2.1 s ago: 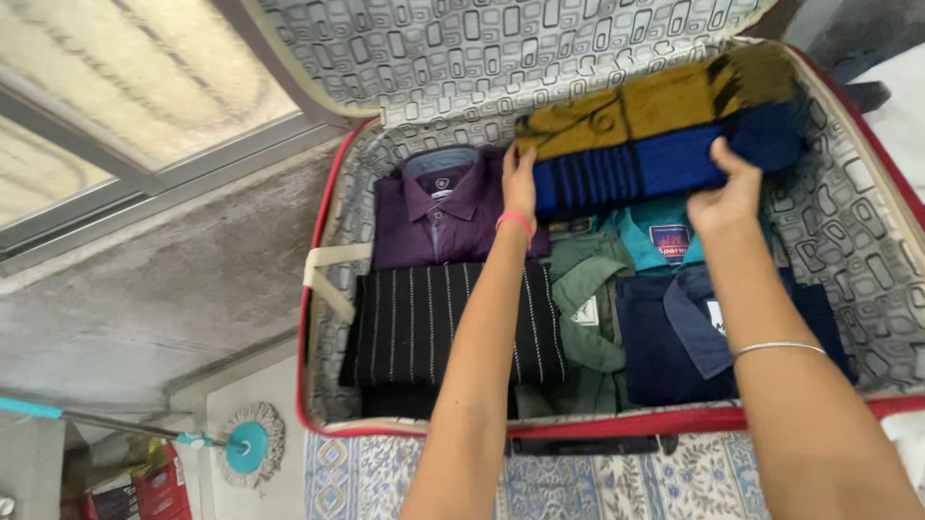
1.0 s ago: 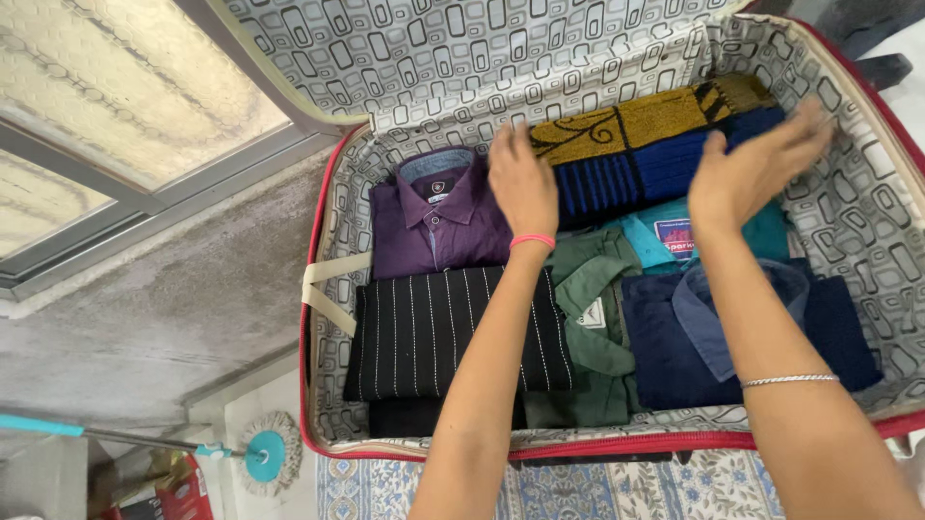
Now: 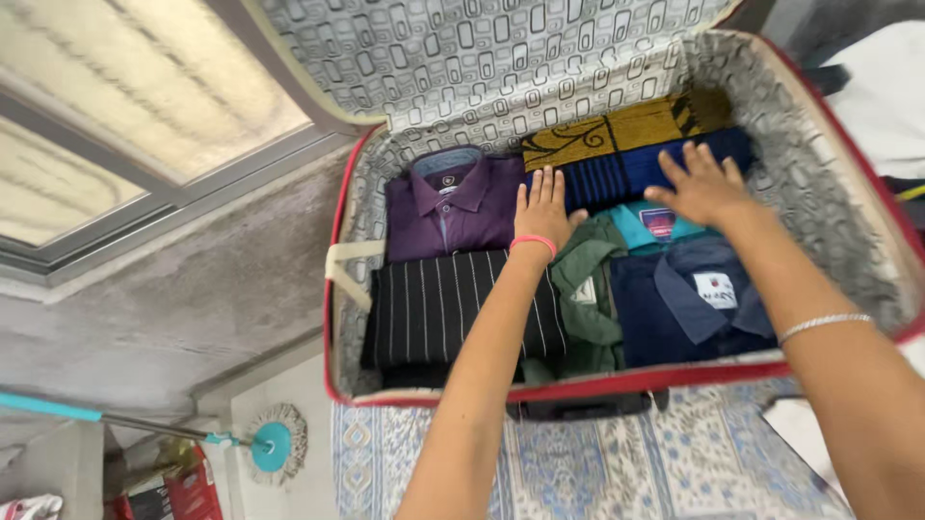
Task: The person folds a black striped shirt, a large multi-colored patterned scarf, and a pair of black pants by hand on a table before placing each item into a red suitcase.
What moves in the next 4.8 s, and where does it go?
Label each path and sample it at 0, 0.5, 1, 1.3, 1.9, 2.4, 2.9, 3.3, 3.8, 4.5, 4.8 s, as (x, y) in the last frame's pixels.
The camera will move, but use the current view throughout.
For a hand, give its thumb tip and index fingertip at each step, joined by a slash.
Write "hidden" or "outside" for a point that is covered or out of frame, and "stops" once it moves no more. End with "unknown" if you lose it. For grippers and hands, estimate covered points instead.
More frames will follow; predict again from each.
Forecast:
black pants with yellow stripes: (824, 79) (824, 79) (824, 79) (824, 79) (824, 79) (824, 79) (786, 200) (879, 250) (915, 471) (732, 518) (726, 485)
left hand: (586, 210)/(558, 166) (635, 318)/(634, 245) (692, 482)/(689, 420) outside/(752, 504) outside/(900, 519) outside (843, 281)/(781, 245) outside/(880, 343) outside outside outside
right hand: (648, 194)/(665, 151) (647, 316)/(658, 247) (706, 491)/(705, 413) outside/(770, 505) outside outside outside outside outside outside/(792, 487) outside

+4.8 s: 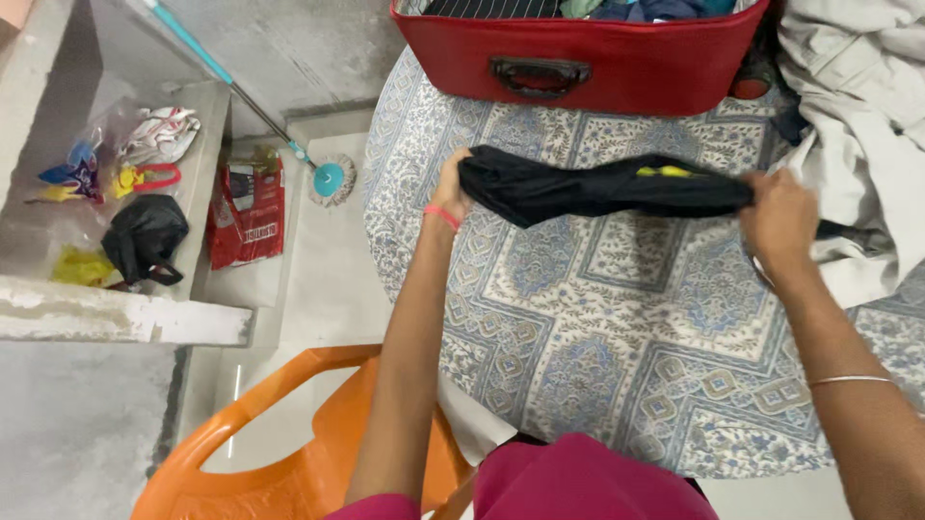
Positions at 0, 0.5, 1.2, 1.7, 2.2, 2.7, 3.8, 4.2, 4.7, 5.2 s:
black pants with yellow stripes: (614, 189) (604, 208) (596, 226) (594, 234) (599, 243) (597, 127) (604, 204) (589, 186) (608, 197) (585, 206)
left hand: (466, 151)/(477, 156) (474, 221)/(452, 214) (480, 295)/(489, 282) (462, 268)/(446, 252) (470, 278)/(463, 252) (441, 154)/(434, 143) (487, 188)/(477, 159) (504, 160)/(500, 144) (543, 180)/(518, 133) (424, 195)/(429, 173)
right hand: (749, 213)/(743, 190) (634, 271)/(650, 251) (591, 292)/(586, 261) (563, 311)/(575, 313) (575, 193)/(586, 164) (666, 91)/(667, 66) (540, 192)/(524, 171) (545, 158)/(541, 146) (552, 147)/(547, 143) (634, 246)/(633, 212)

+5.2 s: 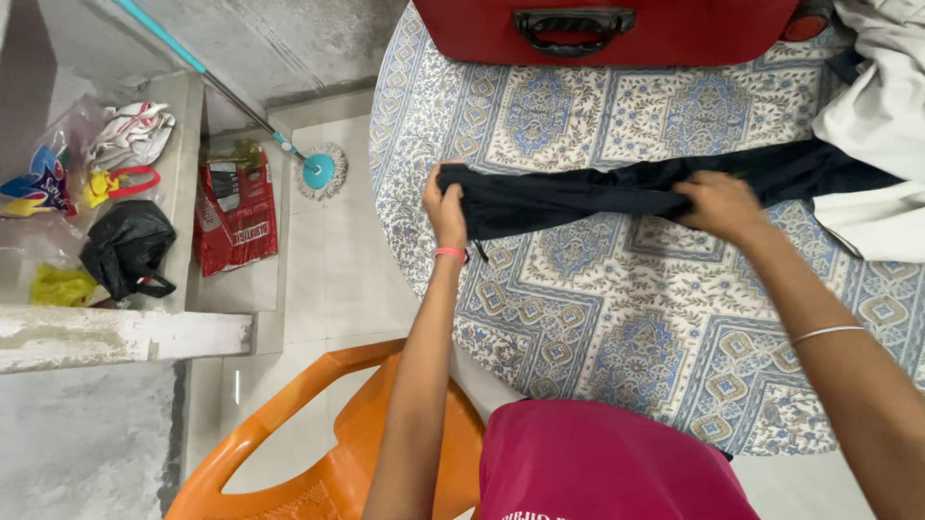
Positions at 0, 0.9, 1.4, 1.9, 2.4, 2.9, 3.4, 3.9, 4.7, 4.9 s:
black pants with yellow stripes: (636, 191) (662, 245) (875, 81) (742, 202) (693, 209) (709, 224) (700, 225) (725, 182) (724, 208) (721, 210)
left hand: (458, 190)/(462, 166) (500, 179)/(505, 158) (532, 106)/(540, 72) (520, 204)/(525, 190) (513, 242)/(516, 226) (514, 237)/(519, 223) (514, 235)/(519, 221) (515, 192)/(517, 171) (520, 189)/(521, 165) (516, 171)/(518, 145)
right hand: (680, 229)/(677, 193) (700, 295)/(704, 269) outside (751, 234)/(746, 223) (711, 181)/(697, 156) (722, 248)/(718, 216) (740, 220)/(724, 206) (817, 177)/(816, 179) (715, 254)/(714, 232) (735, 237)/(730, 219)

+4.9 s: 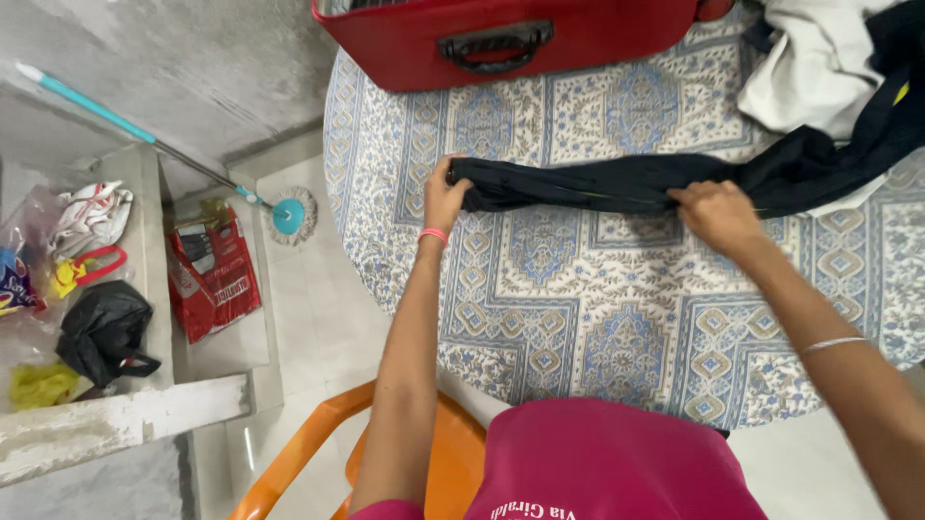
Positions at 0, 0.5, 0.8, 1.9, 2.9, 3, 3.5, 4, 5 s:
black pants with yellow stripes: (665, 185) (658, 163) (655, 178) (654, 182) (636, 227) (630, 230) (631, 224) (629, 216) (639, 226)
left hand: (467, 183)/(464, 158) (435, 108)/(438, 94) (433, 132)/(440, 122) (504, 184)/(492, 174) (507, 230)/(497, 217) (506, 230)/(496, 217) (507, 229)/(498, 221) (509, 229)/(499, 218) (505, 222)/(498, 208)
right hand: (684, 207)/(676, 191) (728, 136)/(720, 127) (708, 139)/(707, 130) (767, 202)/(750, 171) (688, 171)/(675, 156) (701, 169)/(692, 159) (715, 198)/(710, 185) (750, 161)/(748, 154) (682, 249)/(664, 238)

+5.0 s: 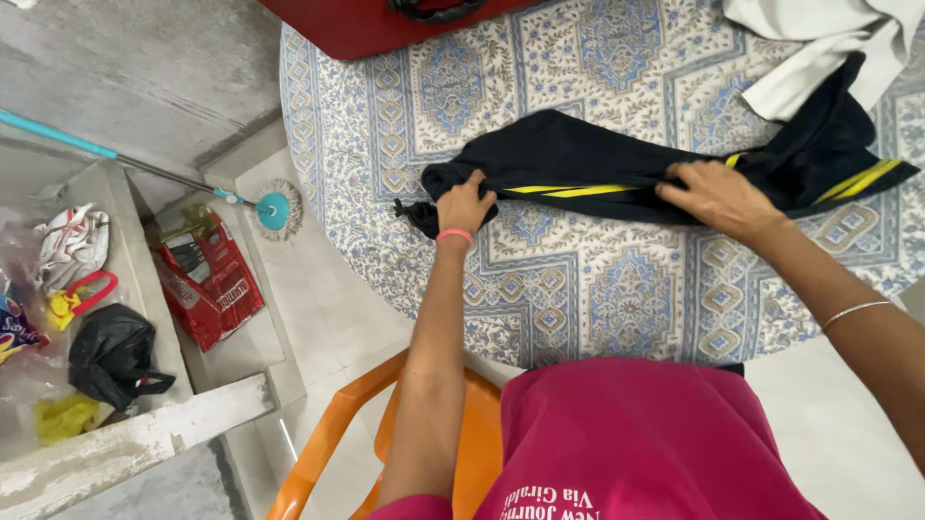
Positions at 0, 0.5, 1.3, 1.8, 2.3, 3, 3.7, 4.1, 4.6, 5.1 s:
black pants with yellow stripes: (636, 173) (640, 162) (626, 155) (605, 139) (594, 181) (560, 166) (551, 172) (549, 172) (547, 162) (593, 149)
left hand: (493, 193)/(483, 178) (486, 180)/(475, 165) (469, 144)/(457, 136) (463, 134)/(450, 125) (560, 173)/(548, 124) (529, 136)/(511, 120) (500, 174)/(480, 165) (500, 176)/(481, 168) (498, 169)/(479, 157) (515, 132)/(503, 114)
right hand: (686, 190)/(666, 181) (687, 198)/(693, 185) (725, 129)/(721, 126) (695, 86)/(701, 80) (572, 157)/(568, 143) (649, 178)/(651, 152) (660, 165)/(661, 150) (649, 171)/(656, 156) (654, 137)/(661, 124) (762, 64)/(760, 40)

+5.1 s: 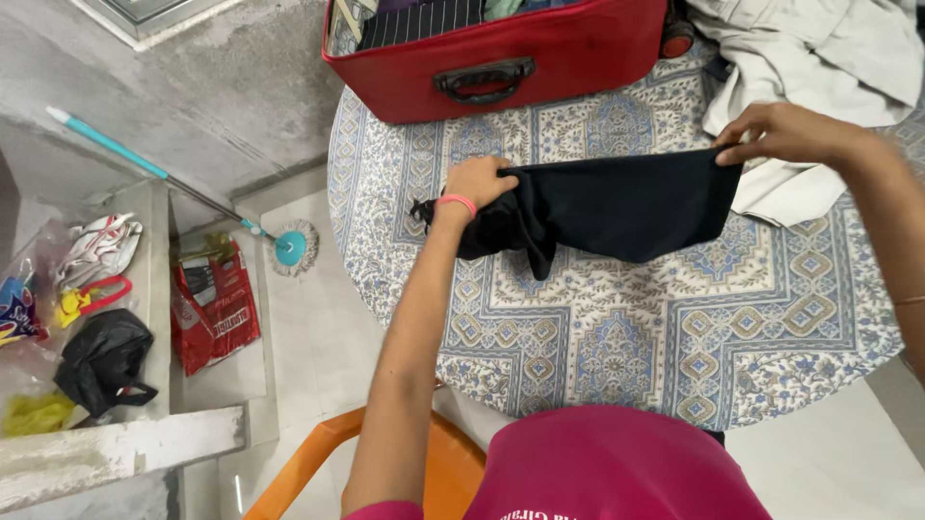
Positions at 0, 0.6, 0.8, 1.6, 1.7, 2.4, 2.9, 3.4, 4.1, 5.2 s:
black pants with yellow stripes: (578, 207) (696, 200) (648, 212) (595, 208) (593, 206) (608, 185) (621, 228) (606, 220) (640, 125) (623, 202)
left hand: (515, 181)/(508, 166) (656, 242)/(669, 203) (660, 194)/(647, 168) (577, 149)/(567, 161) (563, 138)/(555, 154) (475, 119)/(488, 137) (503, 233)/(509, 240) (474, 190)/(482, 201) (456, 96)/(466, 116) (566, 247)/(568, 233)
right hand: (719, 160)/(721, 143) (818, 121)/(845, 113) (678, 156)/(694, 127) (593, 186)/(604, 162) (604, 197)/(630, 168) (722, 204)/(728, 185) (716, 260)/(723, 245) (730, 220)/(732, 204) (831, 111)/(815, 92) (739, 252)/(739, 229)

